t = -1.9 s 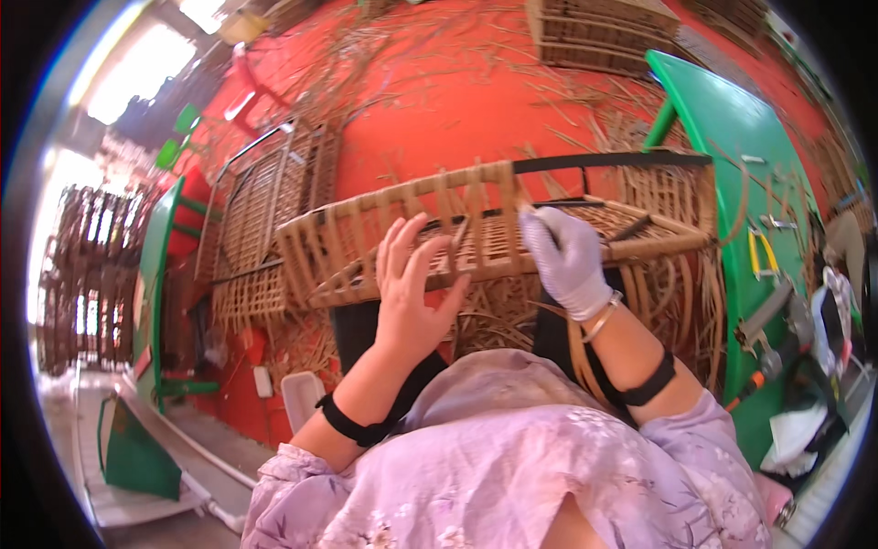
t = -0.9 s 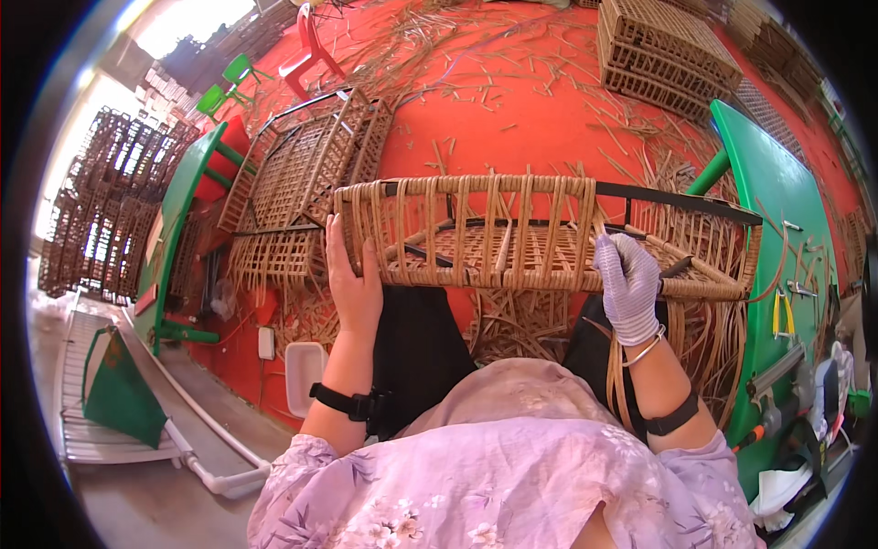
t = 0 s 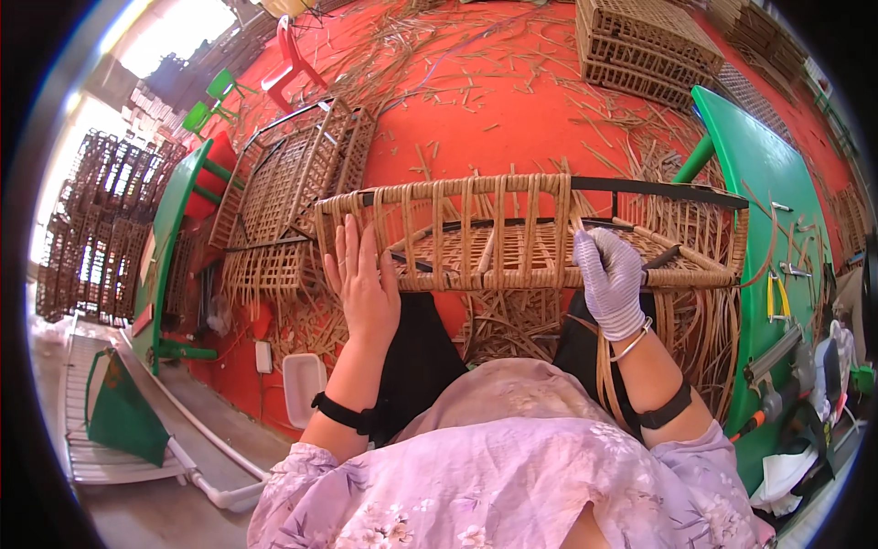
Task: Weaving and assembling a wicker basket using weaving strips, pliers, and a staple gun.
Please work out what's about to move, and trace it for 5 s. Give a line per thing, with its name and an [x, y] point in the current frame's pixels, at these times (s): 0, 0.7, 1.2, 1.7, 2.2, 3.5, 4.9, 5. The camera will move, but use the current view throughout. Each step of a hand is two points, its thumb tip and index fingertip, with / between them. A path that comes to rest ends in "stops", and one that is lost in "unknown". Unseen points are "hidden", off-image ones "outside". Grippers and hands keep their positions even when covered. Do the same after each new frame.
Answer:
wicker basket with black metal frame: [528, 235] [531, 235] [541, 232] [547, 231] [547, 230] [547, 238] [581, 247] [584, 245]
brown weaving strip: [576, 217] [574, 218] [573, 220] [574, 219] [574, 220] [585, 207] [575, 139] [577, 136]
left hand: [386, 256]/[368, 224] [440, 258]/[434, 218] [493, 274]/[506, 237] [533, 283]/[551, 243] [546, 291]/[561, 248] [579, 187]/[569, 178] [581, 162]/[553, 193] [582, 161]/[554, 193]
right hand: [578, 235]/[581, 257] [579, 234]/[580, 259] [576, 236]/[574, 253] [575, 236]/[573, 250] [575, 237]/[572, 248] [588, 234]/[582, 255] [595, 349]/[605, 366] [600, 346]/[602, 365]

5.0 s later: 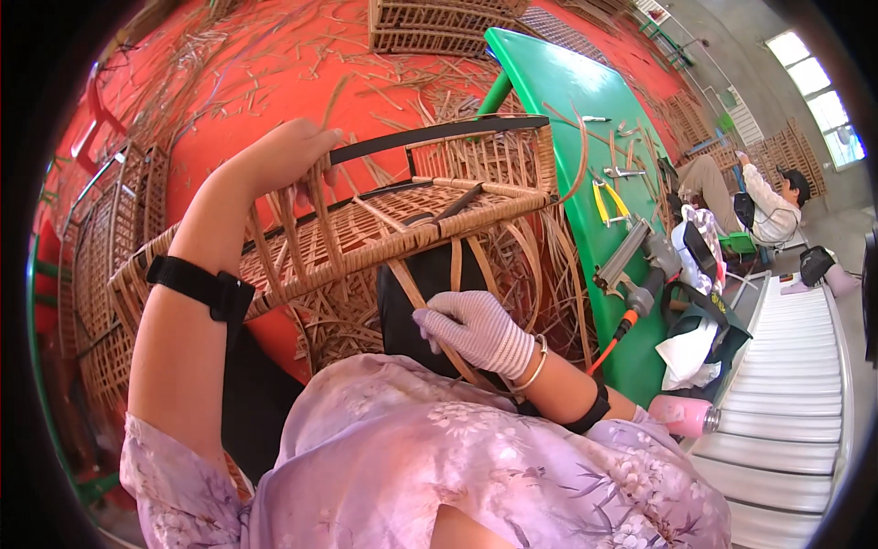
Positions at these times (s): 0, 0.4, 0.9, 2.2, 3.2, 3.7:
wicker basket with black metal frame: [364, 220] [358, 218] [358, 216] [360, 216] [332, 223] [336, 224]
brown weaving strip: [332, 107] [328, 107] [327, 105] [329, 107] [342, 178] [329, 182]
left hand: [340, 132]/[318, 177] [337, 133]/[317, 179] [337, 133]/[317, 180] [338, 133]/[318, 182] [337, 165]/[335, 195] [344, 155]/[340, 178]
right hand: [416, 319]/[429, 335] [432, 302]/[442, 312] [451, 289]/[475, 295] [543, 210]/[557, 202] [356, 174]/[353, 173] [338, 171]/[327, 165]

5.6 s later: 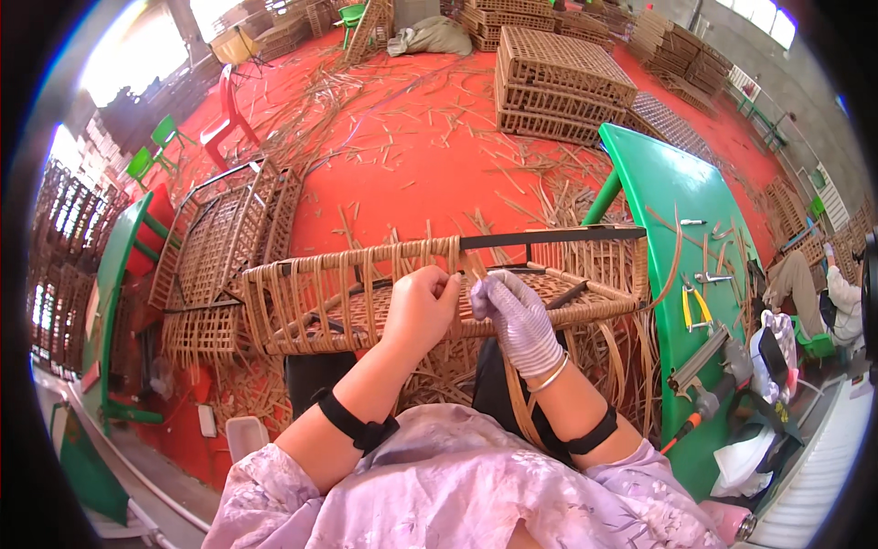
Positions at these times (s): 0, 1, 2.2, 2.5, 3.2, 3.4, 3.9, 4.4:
brown weaving strip: [475, 264] [456, 227] [472, 258] [476, 244] [443, 211] [457, 224] [492, 232] [480, 246]
left hand: [457, 279]/[447, 292] [459, 254]/[455, 234] [464, 244]/[463, 244] [469, 245]/[467, 244] [461, 251]/[454, 199] [459, 266]/[450, 190] [458, 301]/[440, 302] [453, 278]/[441, 287]
right hand: [492, 281]/[479, 290] [460, 193]/[466, 204] [474, 264]/[491, 288] [482, 244]/[488, 262] [453, 232]/[465, 240] [464, 254]/[467, 251] [482, 263]/[474, 265] [478, 278]/[473, 282]

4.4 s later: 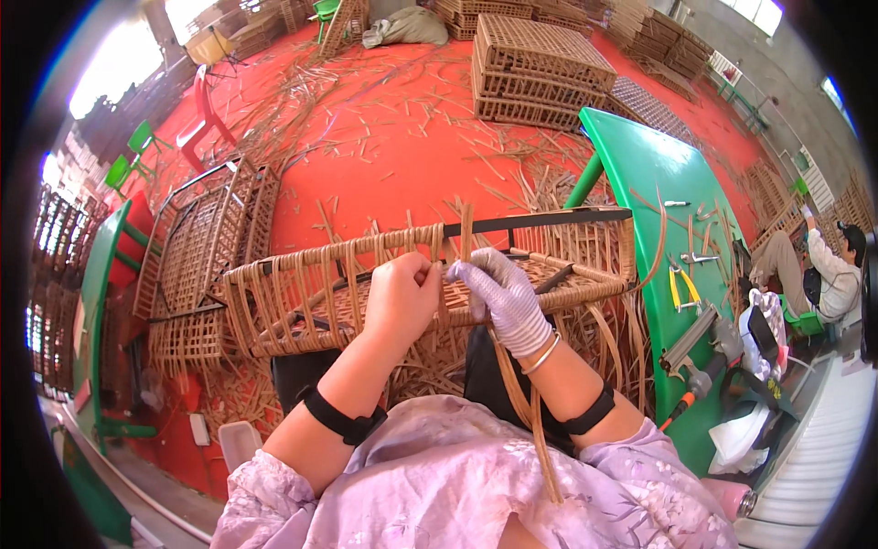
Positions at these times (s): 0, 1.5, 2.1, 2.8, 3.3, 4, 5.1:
wicker basket with black metal frame: [436, 279] [432, 281] [433, 282] [428, 282] [444, 273] [453, 277] [460, 275]
brown weaving strip: [466, 233] [453, 221] [460, 242] [446, 216] [440, 223] [466, 226] [448, 233]
left hand: [439, 267]/[428, 277] [448, 244]/[445, 230] [453, 233]/[449, 226] [447, 226]/[438, 239] [442, 229]/[431, 221] [455, 233]/[449, 221] [446, 246]/[449, 220]
right hand: [465, 266]/[461, 271] [454, 190]/[462, 187] [459, 247]/[454, 265] [449, 215]/[479, 223] [435, 208]/[465, 214] [480, 212]/[486, 212] [462, 240]/[460, 249]

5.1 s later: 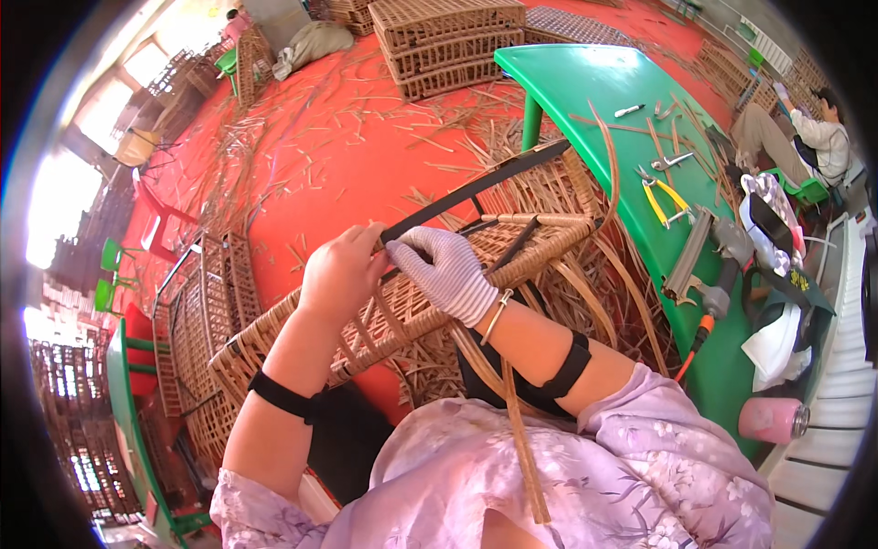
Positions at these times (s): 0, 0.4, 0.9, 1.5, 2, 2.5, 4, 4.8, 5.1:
wicker basket with black metal frame: [409, 281] [411, 282] [414, 286] [439, 281] [386, 305] [388, 299] [386, 294] [411, 283] [426, 274]
grey pneumatic staple gun: [708, 261] [708, 261] [708, 261] [710, 257] [715, 254] [727, 249] [407, 267] [711, 258] [712, 280]
left hand: [385, 257]/[379, 230] [390, 237]/[381, 230] [390, 221]/[377, 242] [390, 213]/[370, 246] [404, 220]/[389, 246] [411, 215]/[403, 237] [413, 209]/[407, 231] [381, 203]/[383, 238] [371, 211]/[380, 223]
right hand: [394, 248]/[399, 255] [406, 235]/[407, 240] [546, 224]/[532, 227] [734, 272]/[732, 303] [732, 238]/[715, 258] [730, 229]/[732, 236] [483, 275]/[487, 252] [713, 245]/[709, 245] [728, 263]/[720, 270]

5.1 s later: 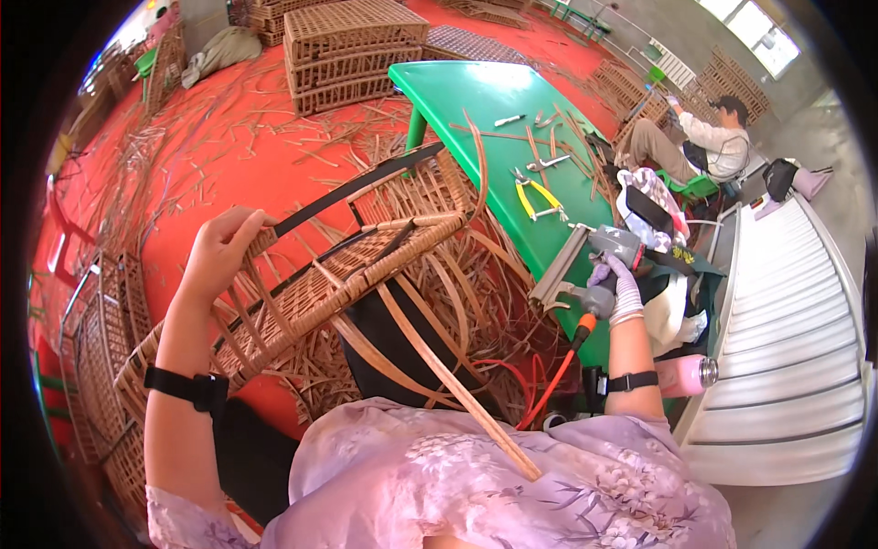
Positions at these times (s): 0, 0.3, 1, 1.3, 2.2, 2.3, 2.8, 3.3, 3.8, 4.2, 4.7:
wicker basket with black metal frame: [309, 274] [312, 277] [301, 283] [284, 296] [278, 298] [279, 298] [267, 302] [271, 301] [271, 303] [275, 308] [266, 303]
grey pneumatic staple gun: [590, 264] [588, 255] [553, 284] stops
yellow-handled pliers: [536, 199] [536, 199] [536, 199] [532, 200] [356, 205] [339, 213] [317, 219] [318, 205] [517, 144] [559, 205] [532, 226]
left hand: [259, 213]/[267, 226] [255, 211]/[264, 230] [253, 208]/[266, 229] [264, 208]/[273, 224] [261, 211]/[275, 224] [262, 212]/[278, 226] [264, 210]/[281, 224] [251, 197]/[270, 203] [276, 204]/[266, 230] [253, 228]/[248, 239] [173, 278]/[172, 294]
right hand: [606, 249]/[598, 256] [610, 248]/[619, 267] [517, 202]/[550, 185] [526, 211]/[556, 202] [391, 219]/[385, 171] [379, 222]/[370, 174] [358, 225]/[351, 179] [356, 207]/[355, 175] [511, 156]/[530, 128] [546, 193]/[566, 175] [376, 293]/[371, 254]

